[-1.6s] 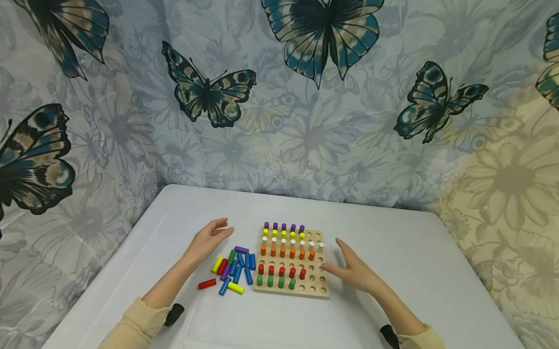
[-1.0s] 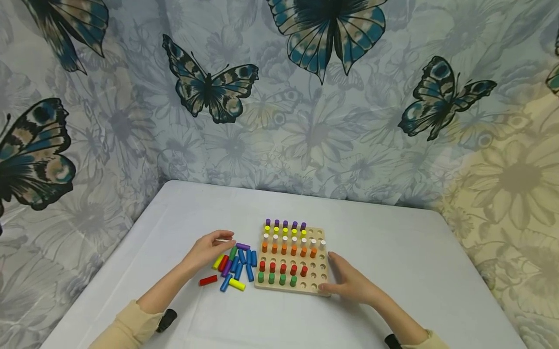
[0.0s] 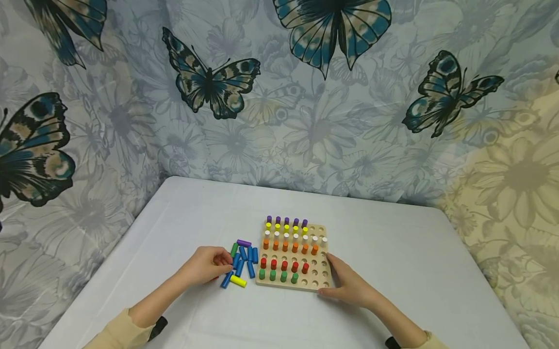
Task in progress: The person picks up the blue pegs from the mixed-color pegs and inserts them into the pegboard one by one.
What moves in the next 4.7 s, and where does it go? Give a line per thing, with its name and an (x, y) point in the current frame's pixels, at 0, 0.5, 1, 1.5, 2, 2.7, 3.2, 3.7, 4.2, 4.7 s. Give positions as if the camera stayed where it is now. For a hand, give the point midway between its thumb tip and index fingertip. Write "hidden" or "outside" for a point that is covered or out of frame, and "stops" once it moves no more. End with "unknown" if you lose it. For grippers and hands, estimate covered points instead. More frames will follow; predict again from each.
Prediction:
blue peg: (226, 280) (226, 280) (227, 280) (228, 278) (229, 278) (243, 268) (256, 257) (281, 248) (303, 249) (317, 254)
left hand: (239, 268) (235, 279) (234, 282) (237, 285) (237, 283) (251, 272) (264, 259) (289, 250) (314, 251) (328, 258)

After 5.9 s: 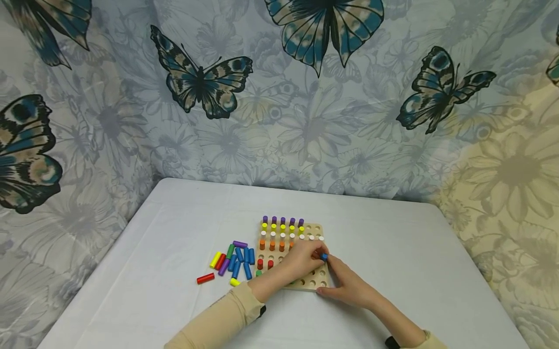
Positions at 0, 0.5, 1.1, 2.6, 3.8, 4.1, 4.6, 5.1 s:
left hand: (334, 260) (334, 260) (333, 255) (264, 239) (247, 265) stops

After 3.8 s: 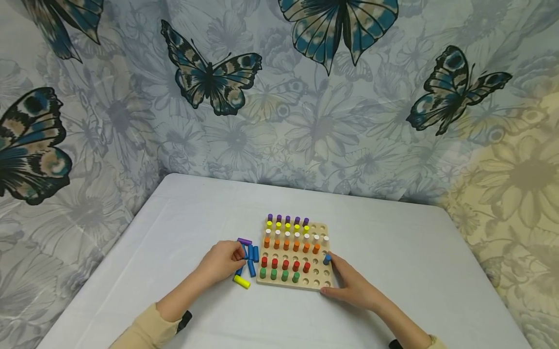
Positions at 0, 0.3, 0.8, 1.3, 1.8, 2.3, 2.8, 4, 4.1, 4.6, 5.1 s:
blue peg: (239, 271) (243, 262) (244, 262) (245, 261) (249, 256) (253, 245) (263, 243) (309, 249) (312, 250) (316, 254) (318, 255)
left hand: (252, 263) (254, 266) (255, 267) (254, 266) (257, 258) (262, 247) (272, 243) (319, 251) (322, 253) (326, 257) (327, 257)

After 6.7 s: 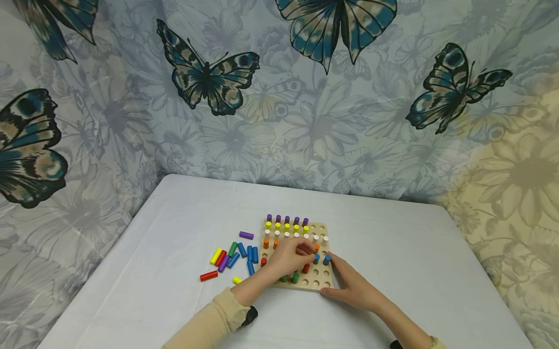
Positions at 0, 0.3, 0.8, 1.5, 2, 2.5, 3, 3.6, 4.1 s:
left hand: (322, 256) (319, 251) (306, 241) (272, 236) (251, 247) (242, 259) (245, 258) (247, 260) (250, 258)

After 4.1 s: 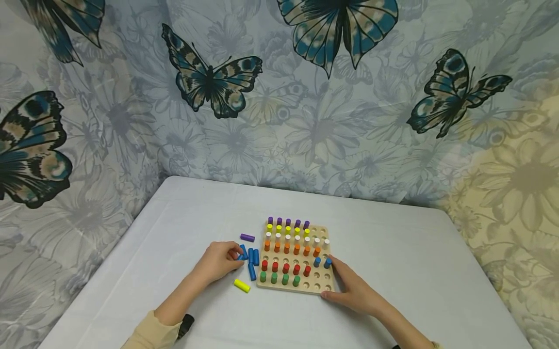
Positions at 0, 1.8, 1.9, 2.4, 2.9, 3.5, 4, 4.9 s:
blue peg: (242, 257) (269, 249) (272, 249) (283, 251) (294, 252) (303, 255) (306, 257) (308, 258)
left hand: (251, 260) (279, 249) (281, 249) (292, 251) (304, 254) (313, 258) (316, 259) (318, 261)

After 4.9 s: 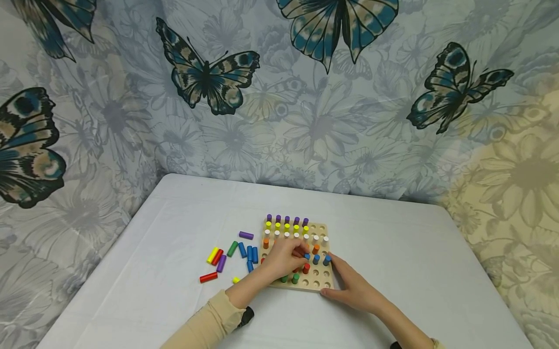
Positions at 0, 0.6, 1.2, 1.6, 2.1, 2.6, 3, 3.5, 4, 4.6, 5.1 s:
left hand: (317, 258) (313, 256) (302, 247) (289, 242) (272, 241) (257, 244) (251, 245) (252, 247) (253, 249) (252, 250) (255, 246)

